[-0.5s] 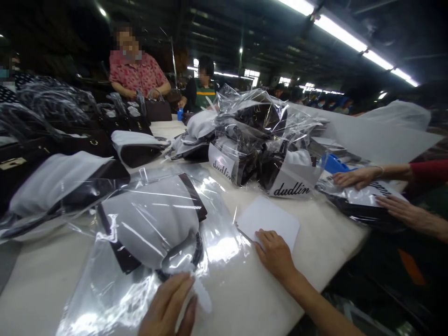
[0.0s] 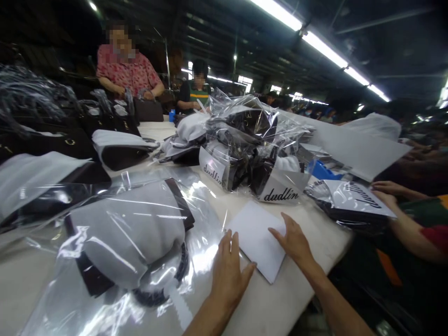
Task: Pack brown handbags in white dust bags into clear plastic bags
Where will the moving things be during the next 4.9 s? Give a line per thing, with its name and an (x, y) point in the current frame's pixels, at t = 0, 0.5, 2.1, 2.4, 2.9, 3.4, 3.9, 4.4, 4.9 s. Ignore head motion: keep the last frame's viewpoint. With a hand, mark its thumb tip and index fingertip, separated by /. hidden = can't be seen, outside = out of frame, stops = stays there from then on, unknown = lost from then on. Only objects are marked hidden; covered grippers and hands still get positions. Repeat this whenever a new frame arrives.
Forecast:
brown handbag in white dust wrap: (132, 238) (132, 238) (132, 238) (132, 238) (132, 238) (132, 238) (138, 238) (129, 224) (130, 217)
clear printed plastic bag: (130, 252) (130, 252) (131, 241) (140, 266) (132, 274) stops
white cardboard sheet: (258, 238) (262, 235) (168, 332) (109, 263) (111, 224) stops
white cardboard sheet: hidden hidden (259, 252) (259, 252) (259, 252) (259, 243) (276, 291) outside (179, 286)
left hand: (251, 265)/(237, 237) (261, 284)/(247, 240) (92, 293)/(100, 279) (68, 303)/(80, 293) (131, 305)/(134, 280) (246, 282)/(250, 267) (126, 321)/(157, 290) (143, 274)/(149, 271) (149, 271)/(146, 272)
right hand: (269, 233)/(277, 220) (291, 228)/(293, 221) (215, 293)/(212, 302) (168, 247)/(172, 259) (255, 273)/(261, 252) (284, 294)/(277, 283) (300, 280)/(299, 270) (245, 301)/(236, 302) (216, 244)/(214, 245)

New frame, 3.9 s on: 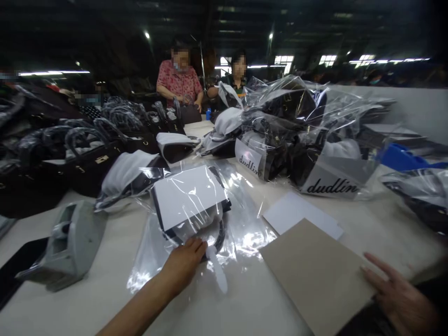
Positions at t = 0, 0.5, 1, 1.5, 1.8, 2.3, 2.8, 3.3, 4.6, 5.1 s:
brown handbag in white dust wrap: (192, 209) (188, 195) (187, 190) (185, 191) (182, 187) (176, 177) (185, 237) (201, 248) (336, 157) (330, 162)
clear printed plastic bag: (196, 229) (196, 229) (196, 229) (196, 229) (196, 229) (172, 210) (149, 284) (174, 280) (337, 154) (331, 160)
white cardboard sheet: (318, 275) (244, 302) (224, 240) (224, 229) (205, 201) (174, 185) (179, 275) (193, 302) (345, 166) (343, 170)
left hand: (190, 260)/(207, 248) (201, 228)/(204, 228) (205, 227)/(202, 228) (203, 225)/(202, 223) (200, 217)/(198, 217) (156, 161)/(155, 164) (84, 203)/(133, 190) (22, 212)/(50, 228) (281, 160)/(285, 151) (276, 180)/(278, 179)
right hand: (351, 272)/(350, 264) (283, 263)/(274, 265) (254, 219)/(252, 219) (253, 205)/(252, 205) (215, 189)/(212, 188) (192, 152)/(192, 155) (208, 172)/(212, 182) (255, 192)/(275, 199) (392, 98)/(384, 106) unknown

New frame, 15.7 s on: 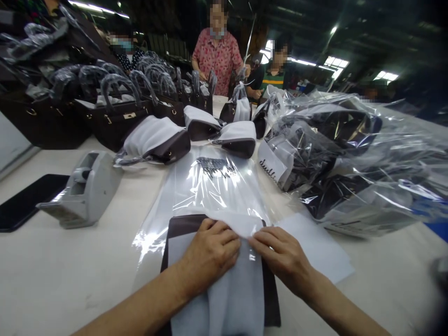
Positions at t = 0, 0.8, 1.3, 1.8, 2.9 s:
left hand: (239, 250)/(243, 246) (178, 262)/(173, 244) (177, 239)/(180, 238) (176, 233)/(178, 234) (176, 239)/(178, 229)
right hand: (258, 249)/(247, 244) (234, 240)/(232, 224) (198, 223)/(195, 221) (188, 260)/(187, 238) (224, 253)/(214, 235)

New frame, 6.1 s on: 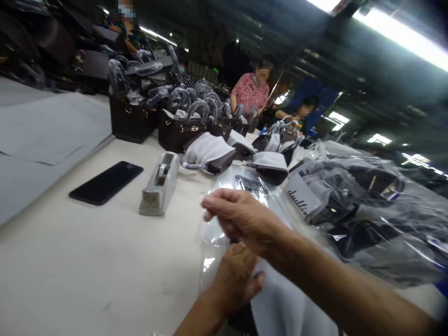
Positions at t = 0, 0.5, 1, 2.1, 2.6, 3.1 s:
brown handbag in white dust wrap: (280, 297) (280, 297) (280, 297) (278, 299) (313, 283) (278, 289)
clear printed plastic bag: (249, 205) (249, 205) (249, 205) (249, 205) (249, 205) (259, 217)
strip of clear tape: (203, 207) (272, 255) (274, 252) hidden hidden hidden
left hand: (265, 277)/(268, 258) (262, 268)/(270, 236) (273, 253)/(274, 249) (265, 256)/(254, 239) (312, 264)/(293, 241) (263, 273)/(254, 268)
right hand: (198, 204)/(204, 212) (279, 253)/(284, 264) (275, 254)/(272, 259) (354, 307)/(320, 299) (396, 322)/(369, 303) (336, 281)/(326, 275)

